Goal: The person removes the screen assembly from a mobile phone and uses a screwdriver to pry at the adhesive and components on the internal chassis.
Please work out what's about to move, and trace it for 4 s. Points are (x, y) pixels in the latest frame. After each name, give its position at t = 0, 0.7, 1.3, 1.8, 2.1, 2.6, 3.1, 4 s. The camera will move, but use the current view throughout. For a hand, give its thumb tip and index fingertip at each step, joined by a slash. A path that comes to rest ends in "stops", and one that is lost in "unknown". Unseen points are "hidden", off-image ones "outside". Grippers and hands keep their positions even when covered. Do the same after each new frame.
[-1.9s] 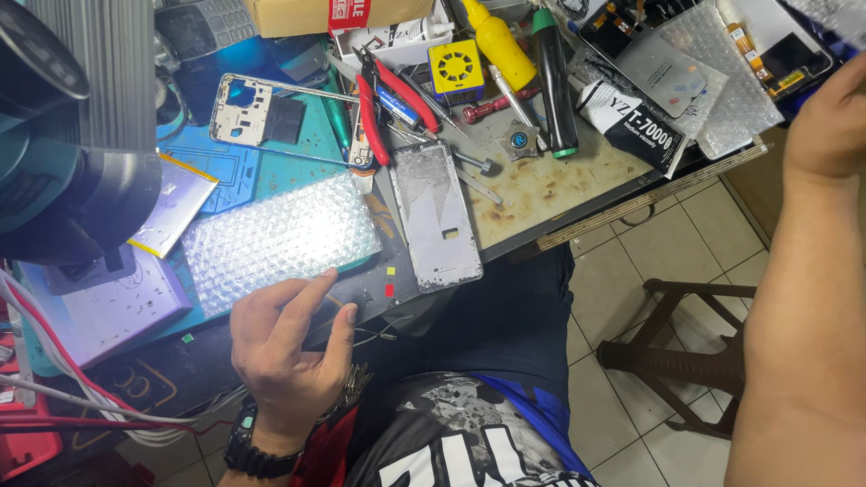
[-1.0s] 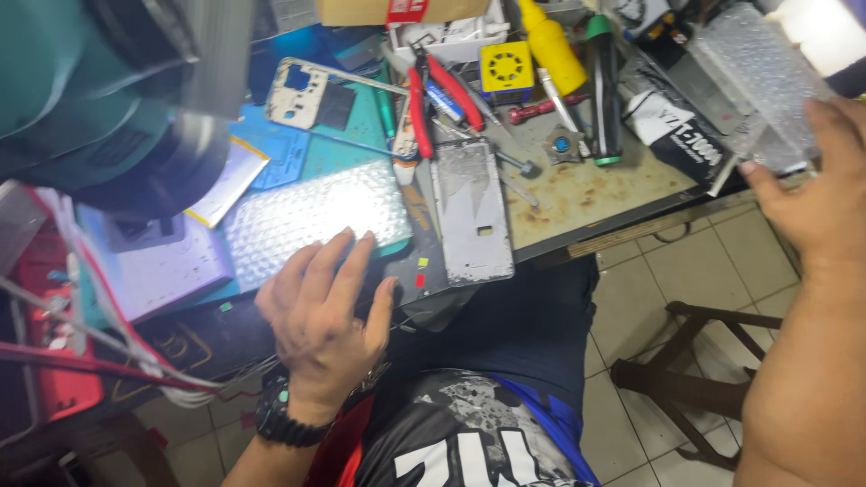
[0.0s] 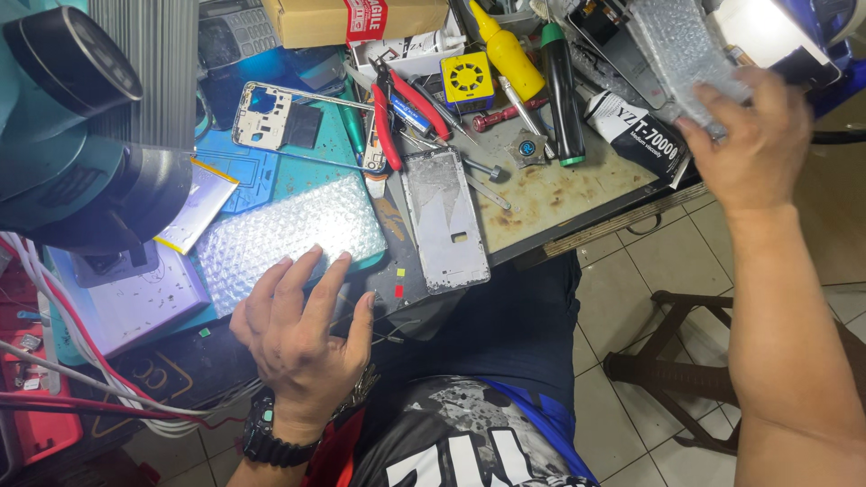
black and green electric screwdriver: (562, 93) (562, 93) (562, 93) (562, 93) (562, 93) (562, 93) (576, 75) (587, 314)
empty bubble wrap sleeve: (686, 57) (714, 50) (720, 62) (713, 52) (645, 96) stops
left hand: (367, 298)/(346, 261) (366, 300)/(345, 263) (365, 299)/(344, 265) (364, 302)/(344, 267) (367, 301)/(347, 265) (351, 315)/(340, 313) (363, 324)/(348, 306) (445, 310)/(458, 284)
right hand: (688, 138)/(709, 98) (729, 120)/(741, 97) (741, 118)/(735, 112) (732, 134)/(733, 109) (616, 178)/(614, 161) (640, 141)/(642, 130) (568, 88)/(607, 26) (583, 299)/(558, 267)

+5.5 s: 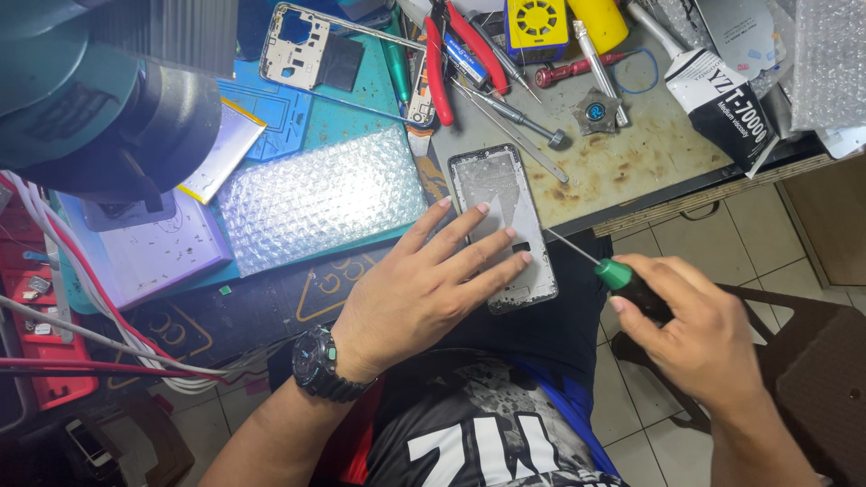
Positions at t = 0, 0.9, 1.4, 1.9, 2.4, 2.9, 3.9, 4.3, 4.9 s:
grey phone chassis: (502, 229) (515, 238) stops
black and green electric screwdriver: (656, 306) (705, 321) (694, 318) (683, 339) (678, 306) (666, 296) (643, 268) (632, 254) (618, 234)
left hand: (481, 295)/(523, 255) (536, 311)/(555, 261) (535, 312)/(556, 262) (534, 314)/(558, 261) (532, 313)/(556, 260) (532, 314)/(552, 263) (525, 312)/(549, 259) stops
right hand: (621, 302)/(622, 265) (673, 326)/(695, 284) (658, 322)/(680, 280) (649, 332)/(669, 290) (643, 310)/(665, 268) (635, 300)/(656, 258) (612, 273)/(633, 230) (598, 260)/(620, 217) (584, 245)/(606, 202)

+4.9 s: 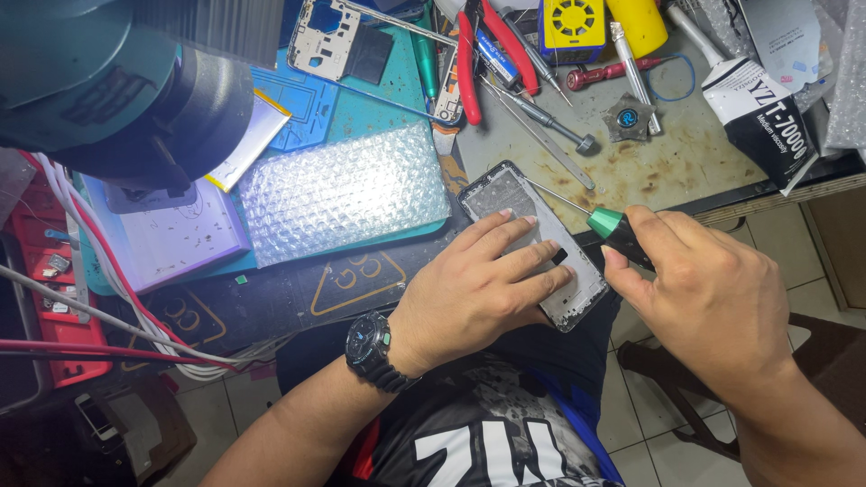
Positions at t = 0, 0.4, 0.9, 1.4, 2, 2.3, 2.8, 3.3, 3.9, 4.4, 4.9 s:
grey phone chassis: (533, 246) (533, 245) (535, 246) (533, 247) (536, 241) (522, 231) (497, 224) (489, 227) stops
black and green electric screwdriver: (648, 250) (641, 239) (653, 246) (654, 241) (663, 212) (676, 213) (678, 191) (690, 190) (686, 183) (677, 175) (660, 171)
left hand: (540, 320)/(571, 271) (540, 323)/(571, 271) (540, 324)/(568, 273) (537, 326)/(565, 276) (545, 338)/(594, 285) (529, 325)/(563, 288) (500, 331)/(532, 303) (498, 333)/(498, 320) (503, 333)/(488, 320) stops
right hand: (609, 258)/(635, 215) (602, 245)/(626, 207) (614, 255)/(640, 210) (617, 255)/(642, 210) (625, 226)/(643, 182) (633, 224)/(651, 179) (638, 210)/(655, 160) (650, 210)/(665, 162) (644, 203)/(652, 155) (634, 197)/(644, 149) (621, 192)/(629, 144)

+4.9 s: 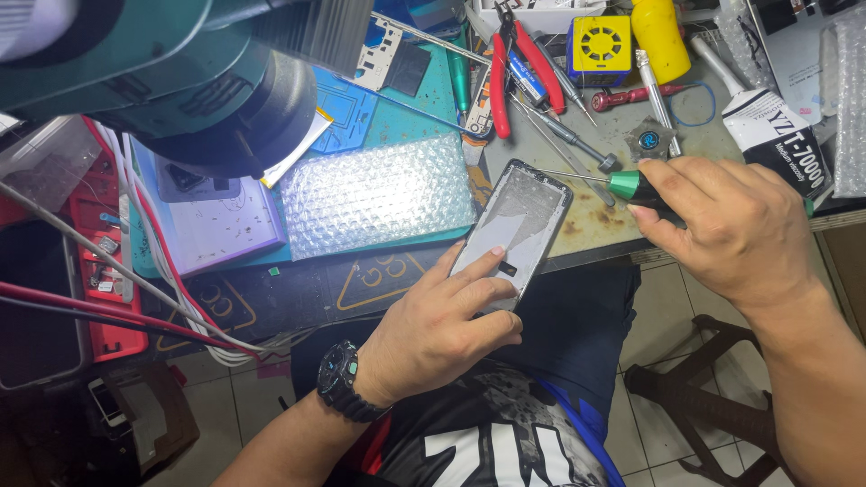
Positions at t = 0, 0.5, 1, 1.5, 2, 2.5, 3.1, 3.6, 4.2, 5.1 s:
grey phone chassis: (510, 239) (509, 241) (512, 244) (486, 250) (484, 205) (473, 204) stops
black and green electric screwdriver: (677, 195) (666, 181) (664, 184) (688, 227) (695, 234) (692, 214) (684, 204) (684, 205) (670, 207) (677, 226)
left hand: (517, 344)/(505, 330) (515, 343)/(500, 328) (511, 349)/(507, 333) (432, 313)/(492, 250) (456, 255)/(487, 213) (458, 251)/(476, 226) (456, 247)/(474, 227) (458, 251)/(474, 228) (459, 248)/(475, 225) (463, 255)/(477, 222)
right hand: (637, 213)/(648, 168) (627, 201)/(636, 157) (629, 203)/(639, 155) (649, 242)/(666, 197) (657, 248)/(674, 203) (654, 232)/(668, 185) (649, 223)/(660, 176) (648, 223)/(660, 180) (638, 225)/(645, 181) (641, 235)/(653, 192)

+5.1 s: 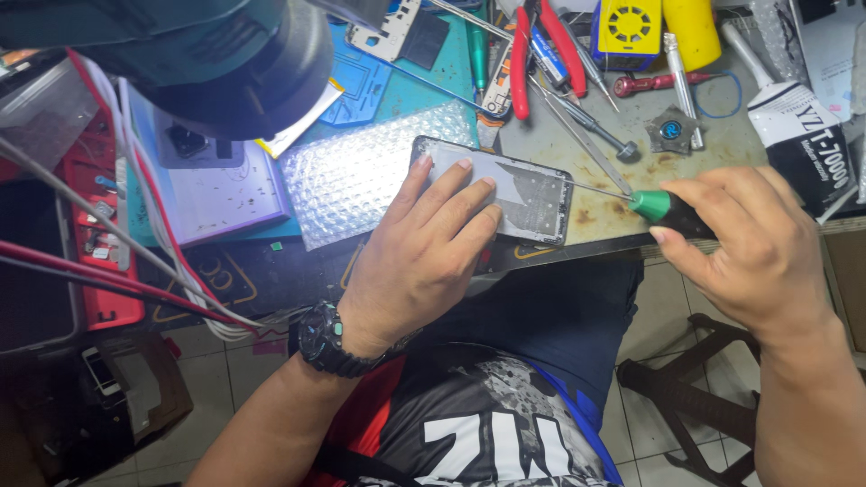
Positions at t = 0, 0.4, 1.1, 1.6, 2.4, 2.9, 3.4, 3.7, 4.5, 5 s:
black and green electric screwdriver: (694, 221) (644, 337) (606, 429) (689, 256) (680, 247) (698, 221) (677, 196) (671, 191) (652, 189) (644, 193)
left hand: (476, 243)/(494, 209) (500, 322)/(505, 322) (384, 330)/(393, 332) (488, 287)/(518, 248) (465, 241)/(481, 192) stops
right hand: (656, 229)/(672, 185) (610, 358)/(611, 300) (580, 435)/(565, 384) (656, 258)/(678, 225) (644, 251)/(663, 212) (669, 230)/(683, 191) (648, 209)/(651, 168) (642, 206)/(648, 163) (623, 201)/(633, 159) (616, 204)/(620, 165)

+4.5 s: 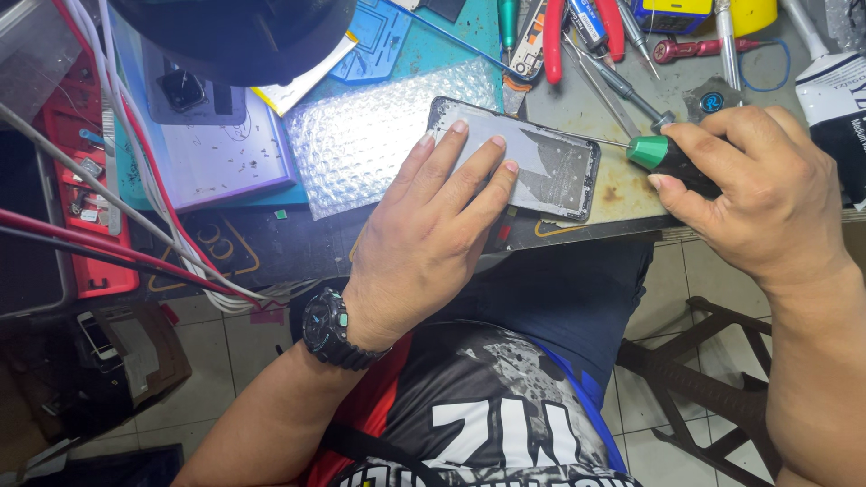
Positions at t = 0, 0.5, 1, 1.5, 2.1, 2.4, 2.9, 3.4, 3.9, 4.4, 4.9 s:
black and green electric screwdriver: (693, 166) (684, 171) (681, 182) (680, 161) (664, 143) (648, 139) (637, 140) (620, 136) (655, 245) (648, 351) (728, 315)
right hand: (658, 178)/(675, 132) (650, 181)/(661, 138) (645, 188)/(658, 144) (646, 173)/(657, 130) (635, 164)/(643, 115) (619, 160)/(628, 109) (609, 158)/(617, 110) (590, 155)/(602, 103) (626, 263)/(632, 207) (625, 372)/(610, 311) (681, 320)/(680, 266)

